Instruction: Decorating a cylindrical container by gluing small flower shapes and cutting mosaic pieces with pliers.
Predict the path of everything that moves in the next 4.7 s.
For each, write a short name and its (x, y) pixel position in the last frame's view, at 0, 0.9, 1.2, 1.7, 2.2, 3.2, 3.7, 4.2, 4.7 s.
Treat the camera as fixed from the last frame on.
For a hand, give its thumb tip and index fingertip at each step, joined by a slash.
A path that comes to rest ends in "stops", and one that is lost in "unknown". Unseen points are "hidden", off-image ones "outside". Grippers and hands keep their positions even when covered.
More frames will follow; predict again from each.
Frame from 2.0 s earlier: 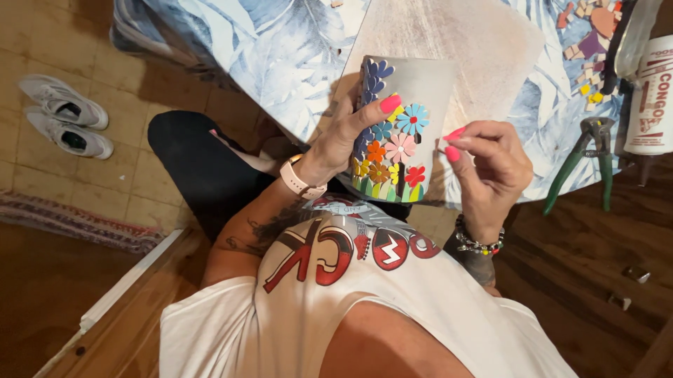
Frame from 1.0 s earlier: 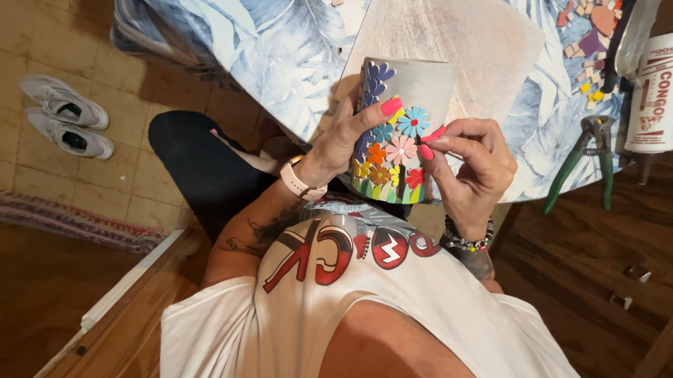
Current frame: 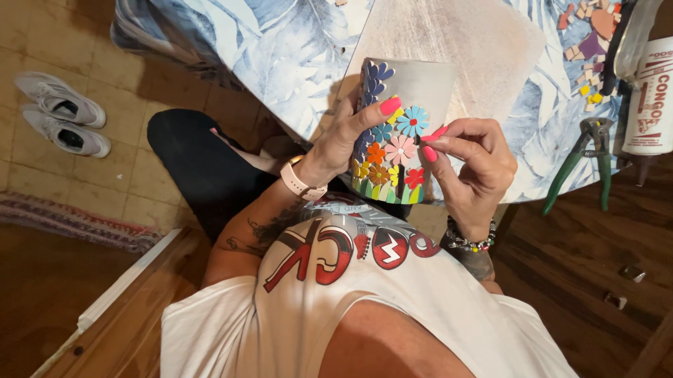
gray cylindrical container with mosaic flowers: (402, 130) (399, 131) (398, 131) (386, 124) (356, 83) (331, 42) (321, 36) stops
left hand: (400, 106)/(404, 81) (397, 109)/(403, 83) (400, 107)/(401, 81) (371, 96)/(380, 72) (324, 59)/(323, 24) (304, 16)/(289, 10) (289, 7)/(277, 12) (282, 9)/(267, 19) (284, 11)/(267, 22)
right hand: (429, 146)/(433, 139) (422, 142)/(430, 138) (421, 141)/(428, 137) (423, 158)/(449, 111) (346, 164)/(414, 46) (323, 120)/(403, 9) (317, 116)/(388, 2) (311, 110)/outside (316, 113)/(361, 10)

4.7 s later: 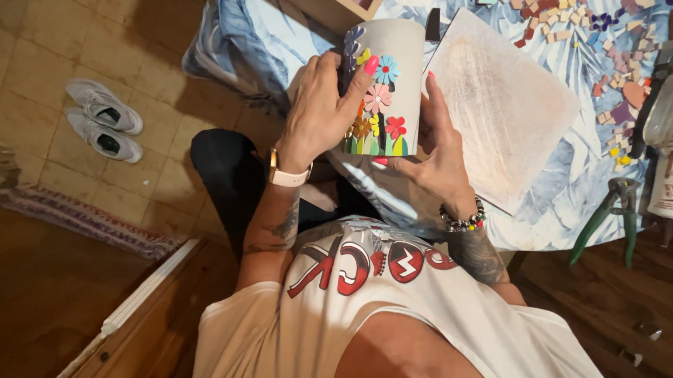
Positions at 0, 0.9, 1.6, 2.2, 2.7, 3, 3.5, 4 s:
small thin black mosaic piece: hidden hidden hidden (496, 178) (505, 182) (510, 185) (521, 189) (518, 192)
left hand: (369, 72)/(342, 74) (329, 75)/(330, 34) (462, 245)/(480, 235) (503, 186)/(519, 165) (528, 186)/(524, 184) (525, 193)/(524, 190) (531, 177)/(521, 197) (531, 192)/(535, 188)
right hand: (379, 157)/(432, 75) (505, 160)/(502, 155) (479, 151)/(473, 149) (496, 186)/(486, 177) (502, 186)/(490, 180) (503, 196)/(485, 193) (511, 192)/(489, 200) (517, 196)/(495, 198)

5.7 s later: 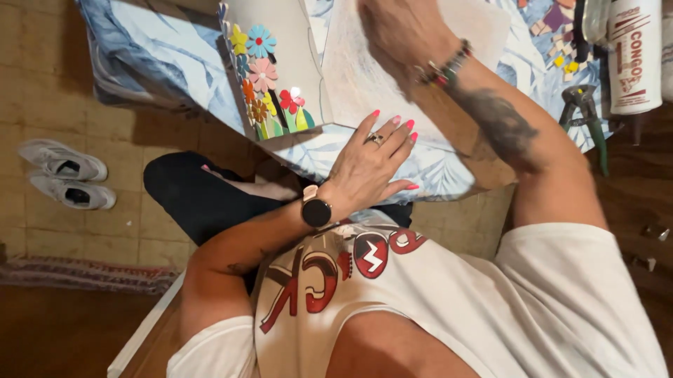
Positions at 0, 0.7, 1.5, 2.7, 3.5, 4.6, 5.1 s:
small thin black mosaic piece: hidden (433, 153) (433, 140) hidden (444, 136) hidden hidden
left hand: (411, 185)/(412, 136) (429, 159)/(449, 141) (428, 151)/(431, 139) (415, 189)/(408, 134) (435, 162)/(446, 134) (461, 122)/(452, 130) (464, 116)/(458, 124)

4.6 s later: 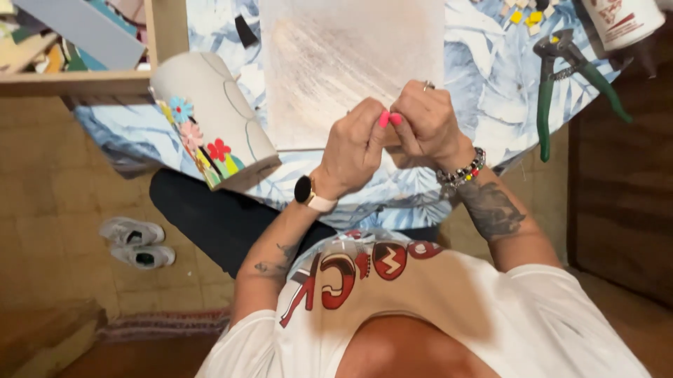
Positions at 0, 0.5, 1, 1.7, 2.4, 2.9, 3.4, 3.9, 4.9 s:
small thin black mosaic piece: hidden hidden hidden hidden hidden (254, 148) (306, 158) (347, 156) hidden
left hand: (385, 114)/(387, 124) (390, 108)/(393, 116) (391, 105)/(396, 110) (393, 117)/(395, 116) (253, 274)/(271, 264) (225, 184)/(226, 141) (274, 188)/(286, 152) (338, 166)/(337, 155) (370, 193)/(362, 145)
right hand: (390, 116)/(395, 118) (397, 107)/(397, 112) (404, 112)/(403, 117) (405, 120)/(403, 123) (285, 119)/(298, 129) (280, 144)/(281, 157) (331, 153)/(322, 160) (363, 152)/(356, 162) (314, 74)/(329, 77)

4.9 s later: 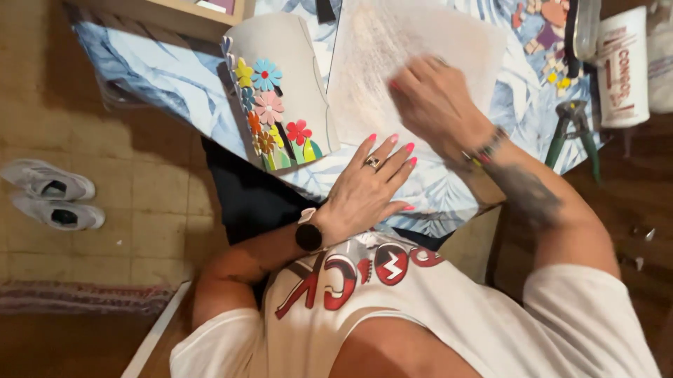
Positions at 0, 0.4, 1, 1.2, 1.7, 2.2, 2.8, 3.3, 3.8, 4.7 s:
small thin black mosaic piece: hidden hidden (443, 141) (445, 144) (446, 146) (437, 151) (434, 158) (431, 163) (434, 166) (435, 175)
left hand: (407, 205)/(413, 159) (416, 204)/(419, 158) (441, 159)/(450, 137) (439, 157)/(451, 135) (436, 158)/(448, 137) (438, 161)/(449, 137) (432, 166)/(439, 152) (435, 171)/(443, 155) (431, 173)/(439, 159) (435, 179)/(444, 167)
right hand: (391, 78)/(405, 86) (457, 145)/(463, 140) (445, 140)/(424, 148) (456, 142)/(425, 152) (460, 144)/(425, 153) (439, 147)/(422, 154) (437, 158)/(421, 164) (431, 177)/(417, 168) (445, 166)/(423, 167) (442, 167)/(426, 177)

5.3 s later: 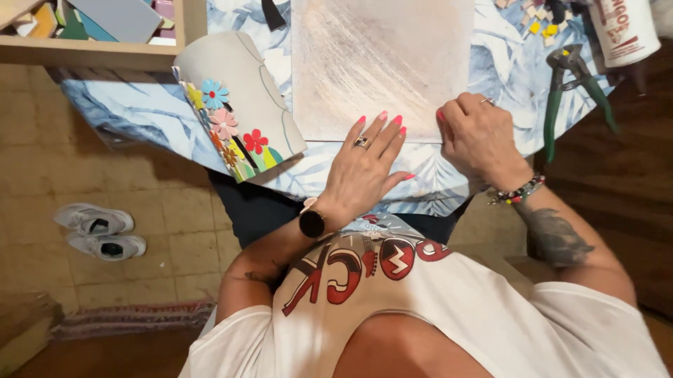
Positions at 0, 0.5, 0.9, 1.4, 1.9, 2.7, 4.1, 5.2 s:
small thin black mosaic piece: hidden hidden hidden hidden (504, 66) (501, 82) hidden (431, 199)
white Congo glue bottle: (624, 29) (624, 29) (624, 29) (624, 29) (624, 29) (624, 29) outside (606, 259)
left hand: (412, 172)/(405, 130) (412, 172)/(405, 129) (422, 160)/(416, 124) (473, 129)/(474, 101) (507, 79)/(514, 45) (509, 96)/(496, 77) (423, 200)/(412, 185) (436, 201)/(422, 189)
right hand: (442, 115)/(452, 116) (381, 28)/(397, 37) (498, 87)/(503, 107) (498, 95)/(516, 102) (508, 55)/(492, 78) (495, 91)/(515, 73) (622, 23)/(633, 1) (586, 239)/(626, 152)

